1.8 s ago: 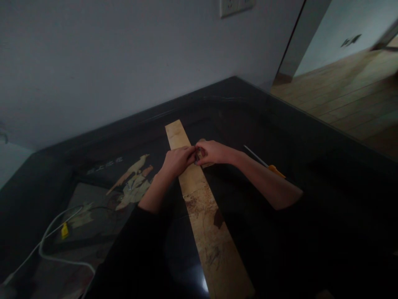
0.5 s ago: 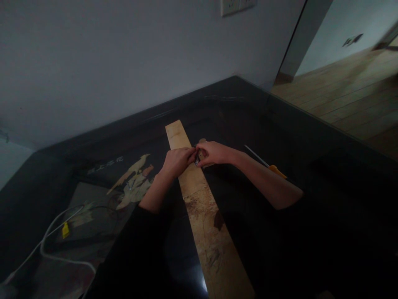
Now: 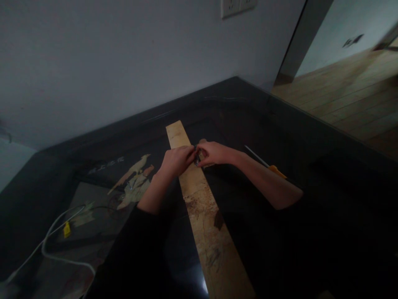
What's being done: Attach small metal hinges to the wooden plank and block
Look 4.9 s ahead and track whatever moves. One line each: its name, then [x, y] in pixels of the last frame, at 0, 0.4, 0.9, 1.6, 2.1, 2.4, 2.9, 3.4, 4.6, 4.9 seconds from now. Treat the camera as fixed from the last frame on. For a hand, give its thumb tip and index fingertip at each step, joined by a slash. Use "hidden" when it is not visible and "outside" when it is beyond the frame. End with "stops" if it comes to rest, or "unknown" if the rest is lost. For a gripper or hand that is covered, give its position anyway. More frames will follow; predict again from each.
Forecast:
small metal screw: hidden hidden [146, 151] [126, 184] [126, 184] hidden hidden hidden hidden hidden
left hand: [195, 153]/[191, 156] [197, 151]/[193, 155] [142, 153]/[142, 161] [125, 186]/[126, 187] [128, 190]/[127, 191] [129, 190]/[127, 191] [159, 173]/[160, 169] [199, 164]/[195, 161] [197, 161]/[195, 157] [193, 159]/[192, 154]

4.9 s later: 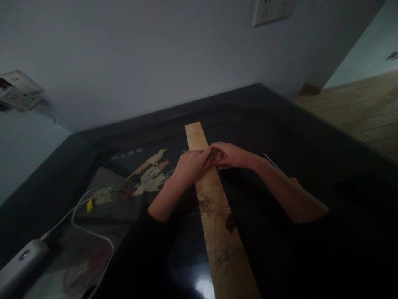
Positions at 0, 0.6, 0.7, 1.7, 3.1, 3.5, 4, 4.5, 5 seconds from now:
small metal hinge: [213, 158] [206, 154] [209, 155] [209, 155] [186, 175] [180, 188] [175, 189] [170, 184] [139, 189]
small metal screw: hidden [202, 150] [193, 148] hidden hidden hidden hidden hidden hidden
left hand: [211, 159]/[210, 154] [201, 147]/[199, 151] [192, 144]/[191, 147] [149, 179]/[150, 174] [168, 185]/[173, 177] [179, 193]/[179, 186] [174, 189]/[174, 184] [171, 185]/[173, 178] [136, 189]/[139, 186]
right hand: [211, 164]/[210, 156] [208, 163]/[207, 153] [208, 162]/[208, 153] [208, 162]/[210, 152] [186, 187]/[183, 168] [182, 197]/[176, 182] [178, 202]/[169, 180] [176, 201]/[167, 183] [187, 180]/[179, 165]

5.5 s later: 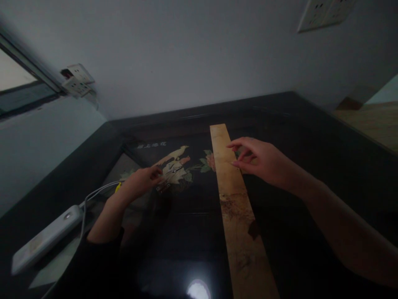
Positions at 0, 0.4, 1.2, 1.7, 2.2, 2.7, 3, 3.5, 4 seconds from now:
long wooden plank: [234, 203] [235, 201] [199, 199] [182, 194] [180, 197] [179, 196] [157, 177] [140, 190] [145, 184]
small square wooden block: [253, 165] [253, 165] [253, 165] [249, 166] [238, 161] [228, 162] [222, 161] [199, 161] [191, 160]
left hand: [162, 179]/[163, 177] [226, 192]/[224, 172] [214, 187]/[215, 167] [196, 187]/[200, 169] [192, 186]/[195, 169] [191, 182]/[193, 163] [171, 168]/[170, 149] [152, 175]/[150, 159] [155, 175]/[154, 162]
right hand: [232, 162]/[226, 149] [251, 168]/[250, 175] [222, 182]/[217, 183] [250, 172]/[243, 158] [237, 171]/[237, 153] [226, 171]/[227, 156] [219, 170]/[221, 155] [194, 166]/[201, 155] [191, 167]/[190, 159]

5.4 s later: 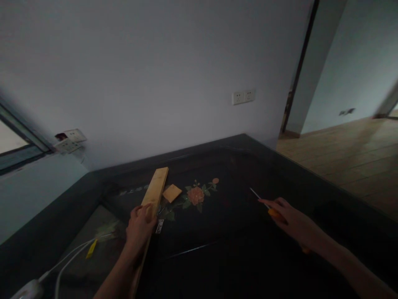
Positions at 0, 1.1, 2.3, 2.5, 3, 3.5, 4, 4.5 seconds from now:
long wooden plank: [144, 224] [139, 234] [136, 238] [136, 238] [136, 238] [137, 239] [142, 236] [136, 233]
yellow and black screwdriver: [276, 216] [185, 228] [173, 225] stops
left hand: [153, 216]/[149, 206] [161, 214]/[160, 205] [152, 234]/[158, 222] [156, 230]/[160, 220] [148, 207]/[150, 202] [147, 192]/[145, 188] [159, 191]/[147, 185] [156, 185]/[150, 182]
right hand: [273, 215]/[260, 201] [183, 237]/[183, 239] [169, 230]/[168, 233] [168, 231]/[166, 232] [170, 232]/[166, 229] [177, 238]/[172, 232] stops

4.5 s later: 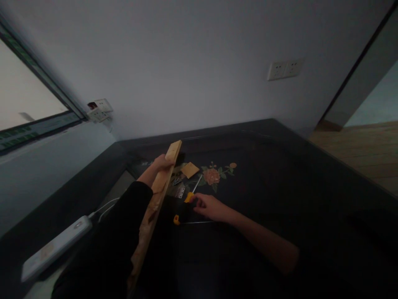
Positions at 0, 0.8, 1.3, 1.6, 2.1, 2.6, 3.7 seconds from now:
long wooden plank: [157, 198] [236, 37] [176, 182] [171, 192] [157, 201] stops
left hand: [175, 160]/[169, 157] [194, 140]/[229, 11] [169, 186]/[193, 161] [160, 186]/[184, 175] [151, 197]/[169, 200] [149, 197]/[166, 189] [169, 194]/[164, 174]

